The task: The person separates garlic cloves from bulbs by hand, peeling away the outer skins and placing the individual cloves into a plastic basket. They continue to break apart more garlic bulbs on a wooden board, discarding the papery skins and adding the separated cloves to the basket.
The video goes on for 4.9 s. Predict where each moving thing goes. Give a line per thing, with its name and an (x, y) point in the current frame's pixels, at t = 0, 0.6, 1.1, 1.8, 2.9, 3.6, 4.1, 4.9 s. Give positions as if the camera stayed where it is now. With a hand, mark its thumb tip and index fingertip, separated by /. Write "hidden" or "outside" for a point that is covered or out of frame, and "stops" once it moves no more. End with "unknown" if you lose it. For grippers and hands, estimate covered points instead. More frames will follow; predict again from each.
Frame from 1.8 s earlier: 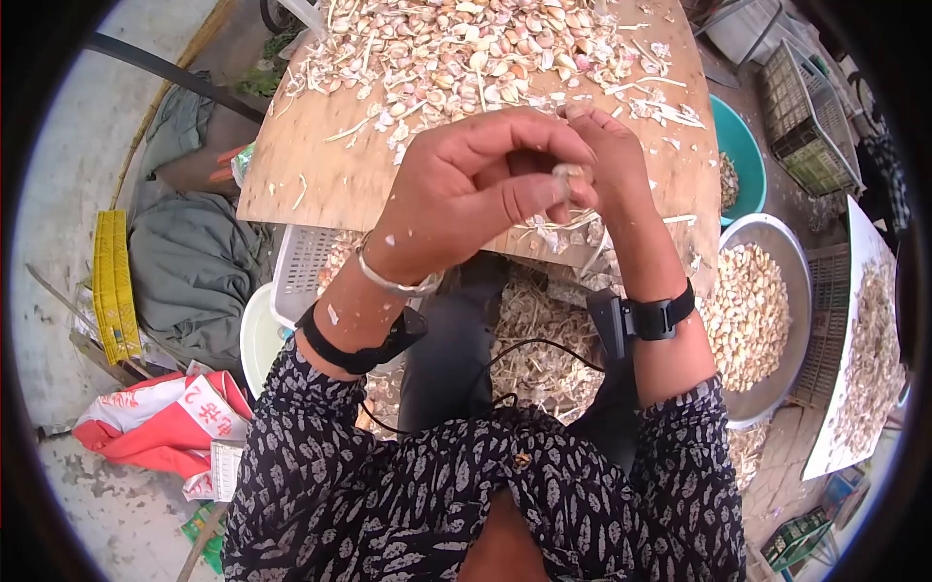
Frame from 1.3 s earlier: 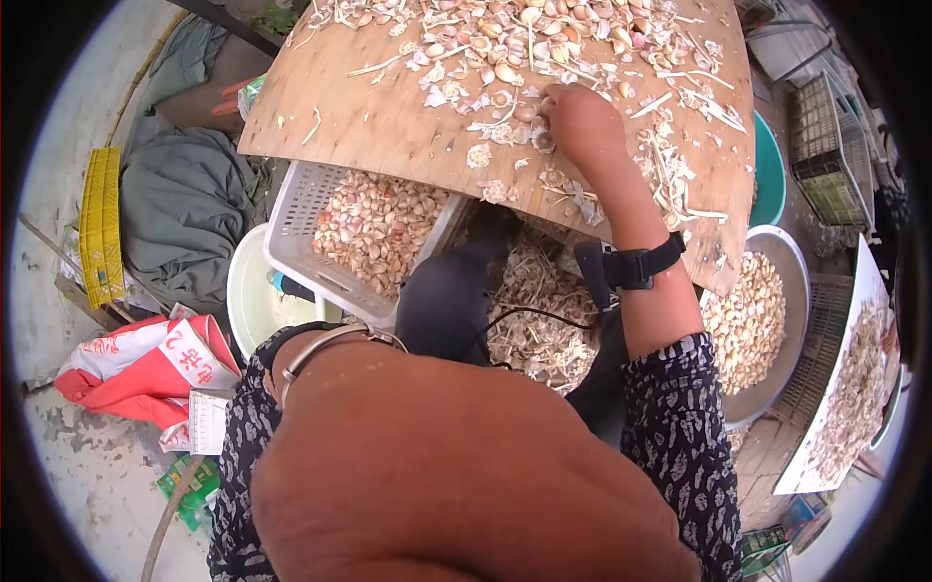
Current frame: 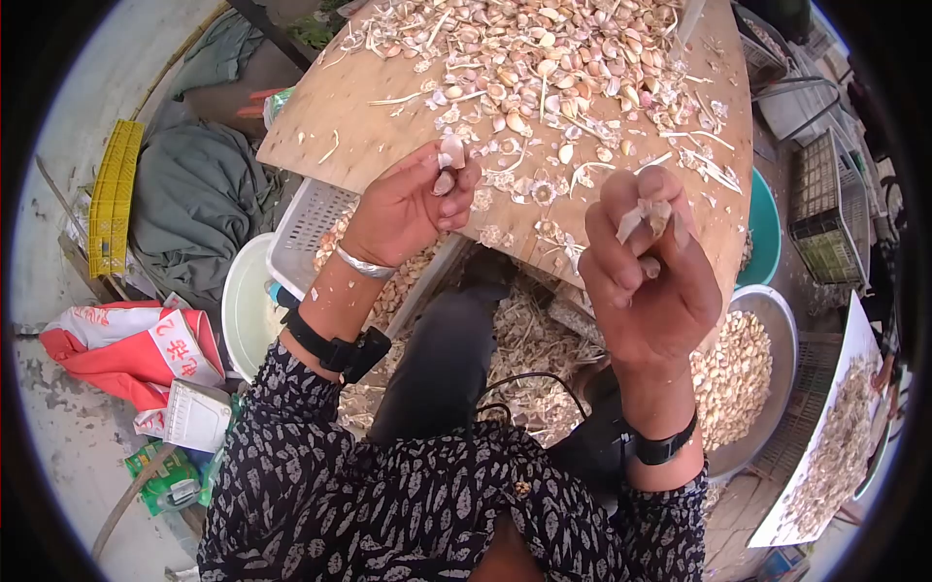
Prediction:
small garlic clove cluster: hidden hidden hidden hidden hidden hidden (609, 171) (622, 150)
left hand: (438, 157)/(465, 154) (489, 122)/(491, 110) (416, 179)/(429, 156) (214, 471)/(241, 547) (400, 177)/(407, 160) (568, 144)/(568, 132) (603, 138)/(600, 122) (604, 143)/(611, 132)
right hand: (686, 229)/(643, 204) (541, 129)/(537, 125) (526, 110)/(525, 101) (636, 126)/(622, 123) outside (636, 133)/(633, 130) (637, 144)/(617, 140) (635, 153)/(629, 165)

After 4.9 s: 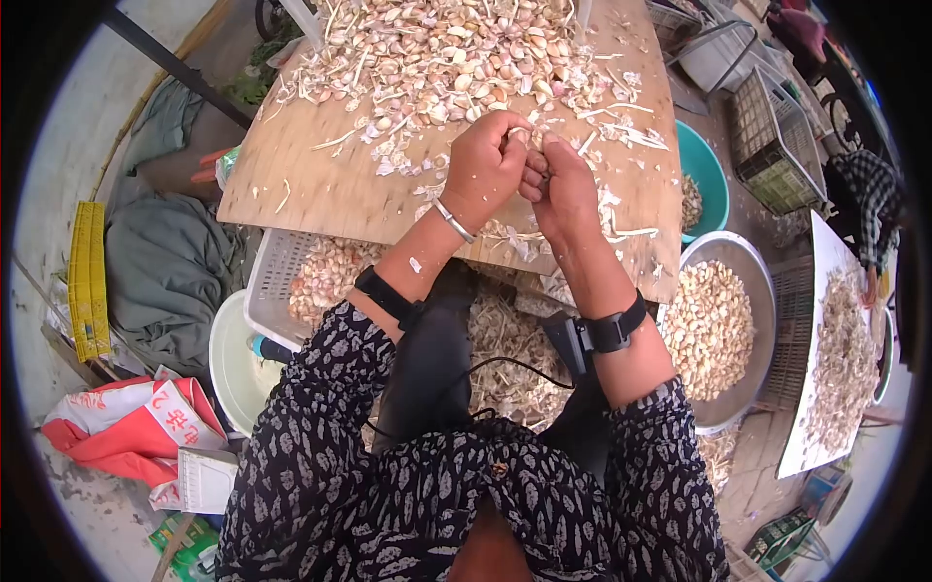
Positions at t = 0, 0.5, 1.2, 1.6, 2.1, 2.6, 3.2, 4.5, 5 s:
small garlic clove cluster: (533, 138) (501, 133) (460, 128) (517, 279) (410, 436) (313, 245) hidden hidden hidden
garlic clove: hidden hidden hidden hidden hidden hidden hidden (495, 101) (525, 128)
left hand: (515, 137)/(520, 126) (450, 327)/(457, 317) (461, 137)/(463, 113) (494, 259)/(470, 218) (349, 385)/(356, 384) (293, 259)/(299, 240) (382, 121)/(382, 113) (489, 97)/(491, 89) (525, 130)/(525, 119)
right hand: (546, 138)/(542, 150) (440, 168)/(428, 170) (485, 131)/(476, 132) (523, 290)/(517, 249) (472, 398)/(442, 375) (331, 234)/(328, 224) (416, 190)/(411, 189) (570, 145)/(555, 153) (543, 130)/(538, 135)

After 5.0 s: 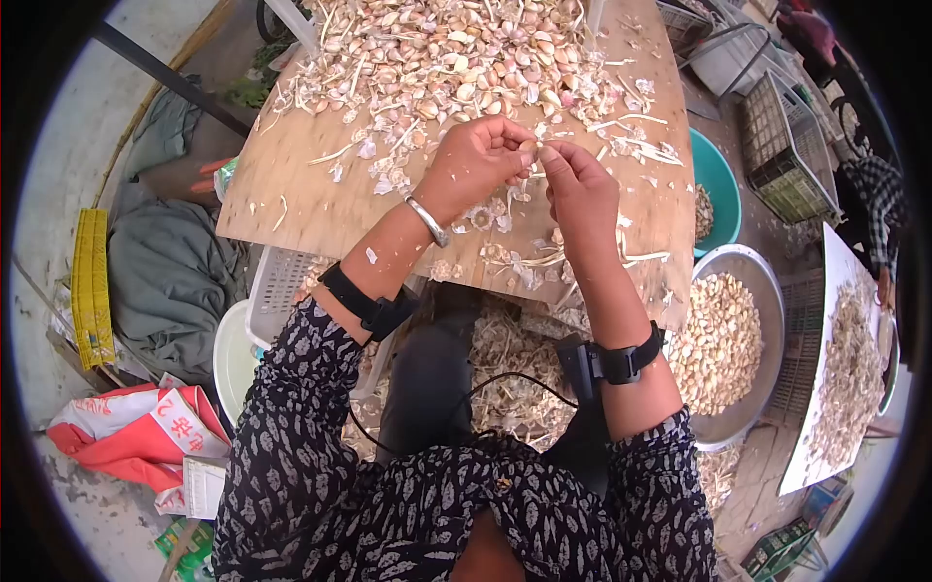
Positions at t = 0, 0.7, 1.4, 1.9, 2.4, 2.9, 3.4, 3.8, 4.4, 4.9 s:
handful of pale garlic cloves: (584, 222) (596, 216) (586, 203) (585, 193) hidden hidden hidden hidden hidden hidden
handful of pinkish garlic cloves: hidden hidden hidden hidden hidden hidden hidden (447, 199) (466, 185) (434, 212)
white garlic piece: hidden hidden hidden hidden hidden hidden (503, 122) (521, 291) hidden hidden
left hand: (530, 153)/(530, 139) outside (490, 111)/(489, 104) (493, 136)/(496, 123) (440, 210)/(448, 189) outside (190, 463)/(221, 475) (433, 199)/(443, 188) (453, 182)/(465, 169) (419, 184)/(433, 185)
right hand: (550, 153)/(544, 157) (597, 158)/(585, 164) (615, 169)/(569, 165) (630, 165)/(574, 149) (765, 230)/(767, 234) (471, 142)/(465, 135) (514, 121)/(501, 118) (547, 273)/(520, 229) (487, 546)/outside (543, 113)/(544, 108)

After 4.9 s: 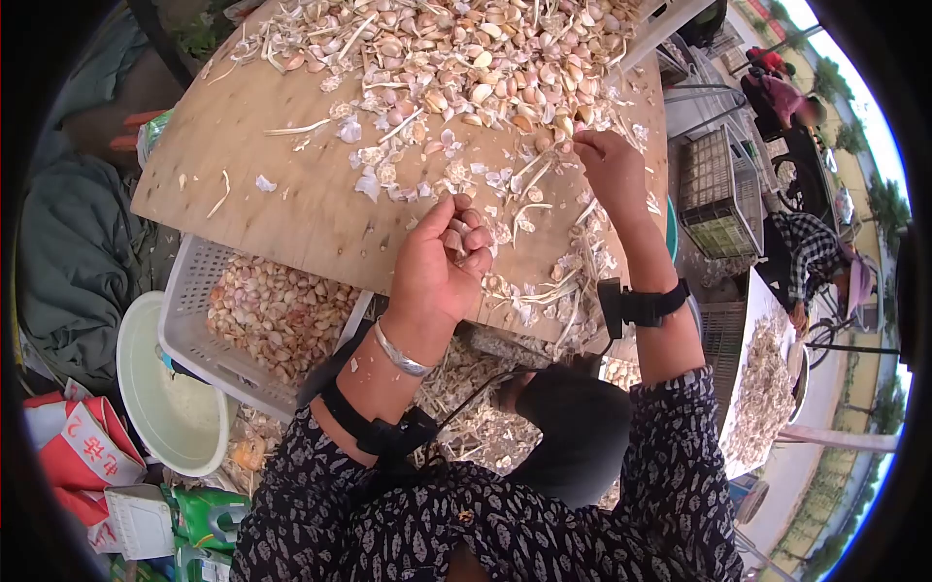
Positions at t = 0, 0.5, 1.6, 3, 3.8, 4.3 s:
handful of pinkish garlic cloves: (457, 236) (470, 234) (468, 229) (455, 235) (458, 241) (410, 221)
left hand: (442, 197)/(461, 203) (463, 189)/(482, 192) (456, 183)/(472, 192) (421, 190)/(458, 189) (441, 199)/(458, 203) (372, 187)/(403, 175)
right hand: (577, 147)/(577, 142) (567, 183)/(556, 179) (559, 161)/(562, 151) (525, 179)/(520, 162) outside (446, 144)/(443, 133)

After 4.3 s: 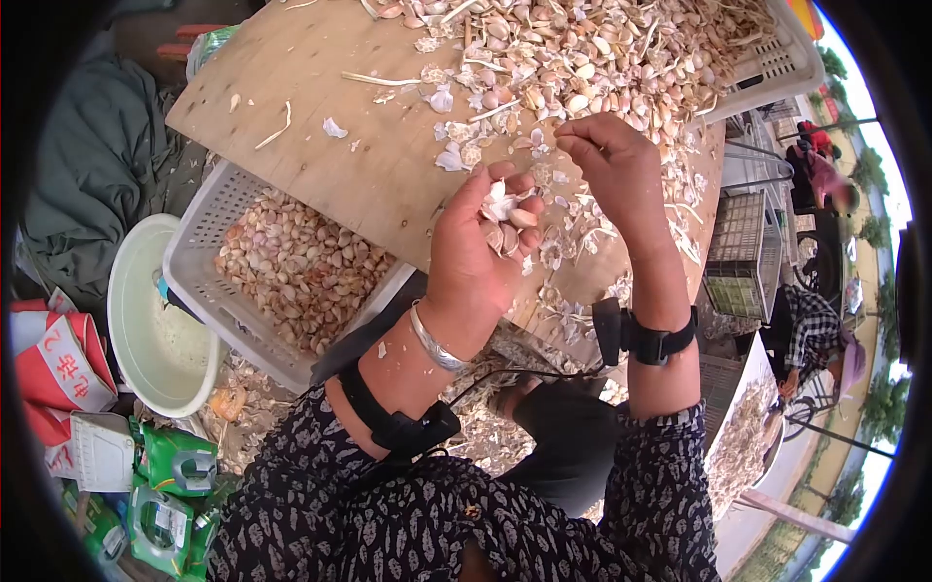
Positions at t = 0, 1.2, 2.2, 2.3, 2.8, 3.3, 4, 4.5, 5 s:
handful of pinkish garlic cloves: (504, 217) (480, 204) (508, 220) (511, 221) (505, 222) (479, 203) (476, 199) (483, 195) (260, 331)
left hand: (473, 169)/(509, 167) (446, 157)/(483, 155) (486, 174)/(507, 173) (488, 175)/(510, 174) (481, 175)/(506, 173) (442, 160)/(475, 152) (434, 159)/(471, 151) (434, 159)/(483, 141) (211, 296)/(234, 278)
right hand: (558, 150)/(557, 137) (510, 157)/(502, 130) outside outside outside (519, 113)/(507, 103) (516, 149)/(517, 142) outside unknown

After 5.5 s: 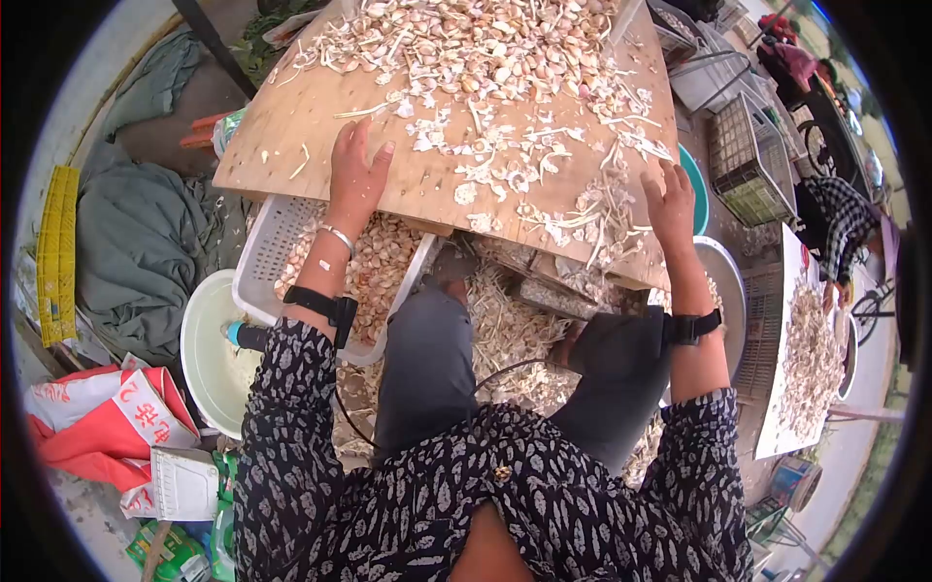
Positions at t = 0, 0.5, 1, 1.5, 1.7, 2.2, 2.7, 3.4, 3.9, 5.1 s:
pile of garlic skins and stems: (594, 218) (594, 218) (594, 218) (584, 233) (592, 265) (579, 231) stops
white garlic clove: hidden hidden hidden hidden hidden hidden hidden hidden (549, 110) (473, 135)
left hand: (385, 149)/(366, 125) (500, 149)/(492, 124) (582, 126)/(589, 109) (590, 200)/(598, 175) (588, 242)/(596, 212) (551, 135)/(555, 137) (558, 139)/(561, 134) (522, 116)/(530, 106) (542, 112)/(534, 108) (444, 117)/(468, 116)
right hand: (639, 177)/(655, 160) (643, 160)/(646, 142) (625, 125)/(623, 114) (600, 179)/(600, 152) (602, 208)/(600, 185) (576, 141)/(582, 141) (581, 136)/(577, 146) (572, 81)/(570, 78) (557, 108)/(549, 102) (508, 61)/(518, 62)

